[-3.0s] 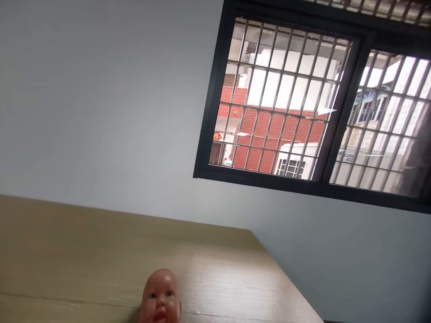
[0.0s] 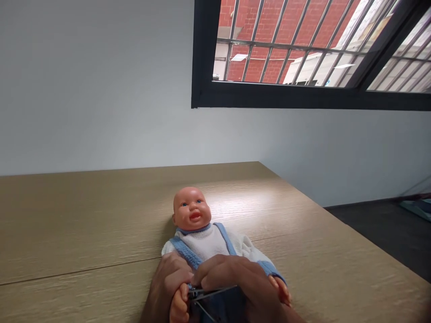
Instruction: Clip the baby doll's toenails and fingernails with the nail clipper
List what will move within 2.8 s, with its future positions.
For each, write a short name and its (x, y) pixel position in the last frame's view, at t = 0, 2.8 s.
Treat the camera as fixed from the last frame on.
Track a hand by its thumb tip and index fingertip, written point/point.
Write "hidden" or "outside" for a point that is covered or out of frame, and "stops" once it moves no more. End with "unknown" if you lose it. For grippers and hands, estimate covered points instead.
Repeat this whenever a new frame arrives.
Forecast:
metal nail clipper: (205, 298) (211, 270)
left hand: (187, 297)/(193, 279) (196, 313)/(191, 283)
right hand: outside/(201, 297) (218, 302)/(208, 263)

